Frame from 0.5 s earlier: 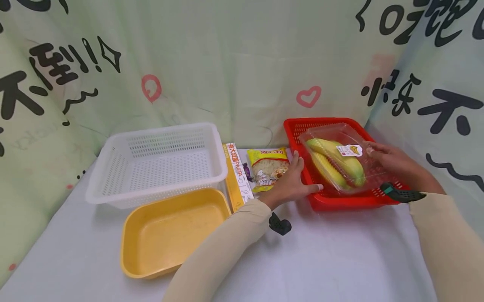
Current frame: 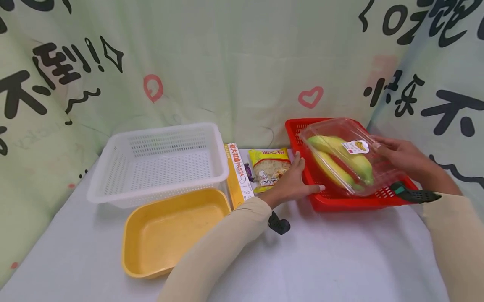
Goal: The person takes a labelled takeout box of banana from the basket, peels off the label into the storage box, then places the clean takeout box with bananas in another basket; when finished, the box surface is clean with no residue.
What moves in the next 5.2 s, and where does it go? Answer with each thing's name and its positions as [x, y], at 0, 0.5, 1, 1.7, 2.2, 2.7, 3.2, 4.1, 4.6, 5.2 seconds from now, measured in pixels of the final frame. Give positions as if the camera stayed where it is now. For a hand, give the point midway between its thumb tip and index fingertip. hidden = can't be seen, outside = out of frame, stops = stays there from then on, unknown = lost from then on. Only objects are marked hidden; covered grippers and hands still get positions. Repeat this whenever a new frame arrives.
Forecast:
clear plastic takeout box of bananas: hidden hidden [349, 167] [329, 177] [315, 191] [302, 208] [294, 227] [296, 248] [297, 252] [297, 252]
white banana label sticker: hidden hidden [359, 153] [336, 164] [322, 178] [308, 195] [300, 211] [300, 234] [302, 240] [300, 242]
left hand: [318, 171] [317, 170] [303, 160] [290, 139] [284, 170] [271, 189] [264, 204] [264, 228] [267, 235] [267, 240]

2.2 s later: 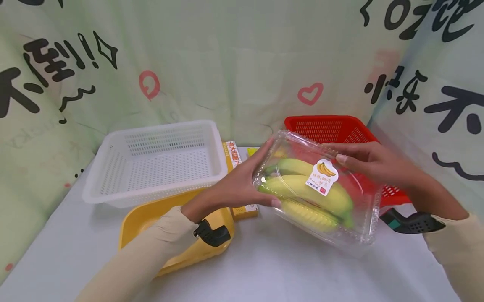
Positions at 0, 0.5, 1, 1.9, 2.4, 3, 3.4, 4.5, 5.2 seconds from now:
clear plastic takeout box of bananas: [315, 190] [302, 208] [294, 228] [296, 250] [297, 253] [297, 253] [297, 253] [296, 252] hidden
white banana label sticker: [322, 177] [308, 195] [300, 212] [300, 235] [302, 241] stops
left hand: [284, 169] [270, 189] [263, 205] [263, 229] [266, 236] [266, 241] stops
right hand: [335, 155] [319, 171] [310, 186] [308, 208] [308, 214] [305, 216] [310, 215] [309, 220] [304, 222]

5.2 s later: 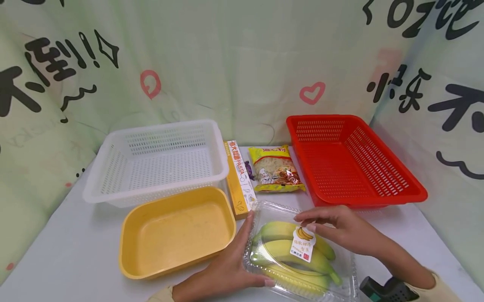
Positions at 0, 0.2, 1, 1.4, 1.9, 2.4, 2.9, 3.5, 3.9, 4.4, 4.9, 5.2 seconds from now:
right hand: [307, 222] [306, 222] [306, 227] [306, 228] [310, 223] [305, 225] [307, 228] [311, 227] [316, 226] [319, 227] [322, 229] [322, 231]

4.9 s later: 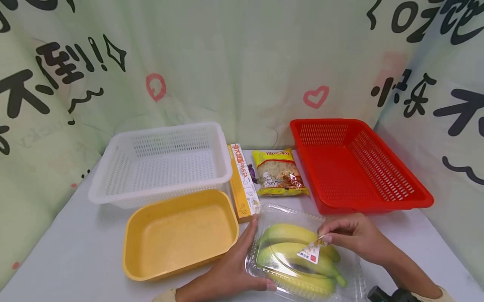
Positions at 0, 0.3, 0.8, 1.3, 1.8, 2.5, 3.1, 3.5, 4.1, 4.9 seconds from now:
white banana label sticker: [312, 251] [311, 253] [313, 253] [333, 238] [326, 236] [310, 227] [288, 224] [269, 223] [237, 227] [218, 221]
left hand: [271, 245] [271, 245] [272, 245] [271, 246] [272, 247] [271, 247] [254, 239] [228, 232] [192, 232] [156, 237]
right hand: [326, 233] [326, 235] [331, 235] [341, 224] [330, 223] [315, 217] [296, 214] [277, 214] [246, 216] [225, 213]

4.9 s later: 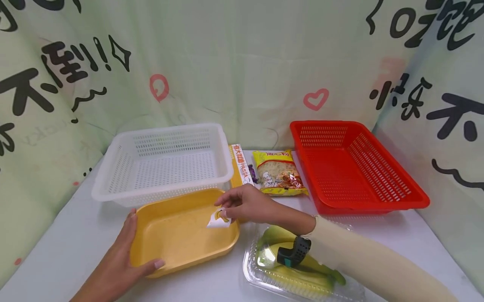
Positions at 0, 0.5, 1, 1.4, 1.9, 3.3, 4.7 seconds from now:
white banana label sticker: [219, 219] [215, 225] [214, 223] [221, 232] stops
left hand: [159, 234] [157, 238] [157, 237] [158, 237] [158, 235] [215, 231] [259, 240]
right hand: [226, 211] [224, 217] [223, 217] [223, 212] [238, 199] [300, 214] [350, 237]

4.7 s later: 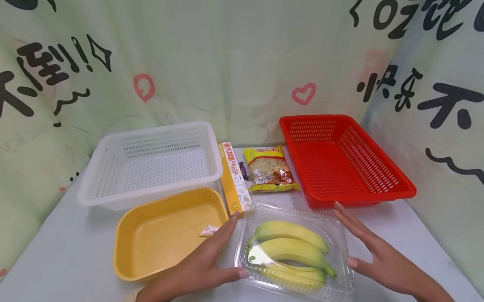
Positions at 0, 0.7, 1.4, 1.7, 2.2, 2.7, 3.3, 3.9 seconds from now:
clear plastic takeout box of bananas: [293, 251] [293, 251] [293, 250] [291, 248] [289, 246] [284, 241] [272, 226] [254, 207]
left hand: [249, 238] [258, 246] [258, 245] [257, 242] [253, 242] [246, 239] [232, 226] [214, 210]
right hand: [339, 230] [346, 242] [344, 243] [343, 242] [342, 240] [340, 238] [327, 221] [310, 200]

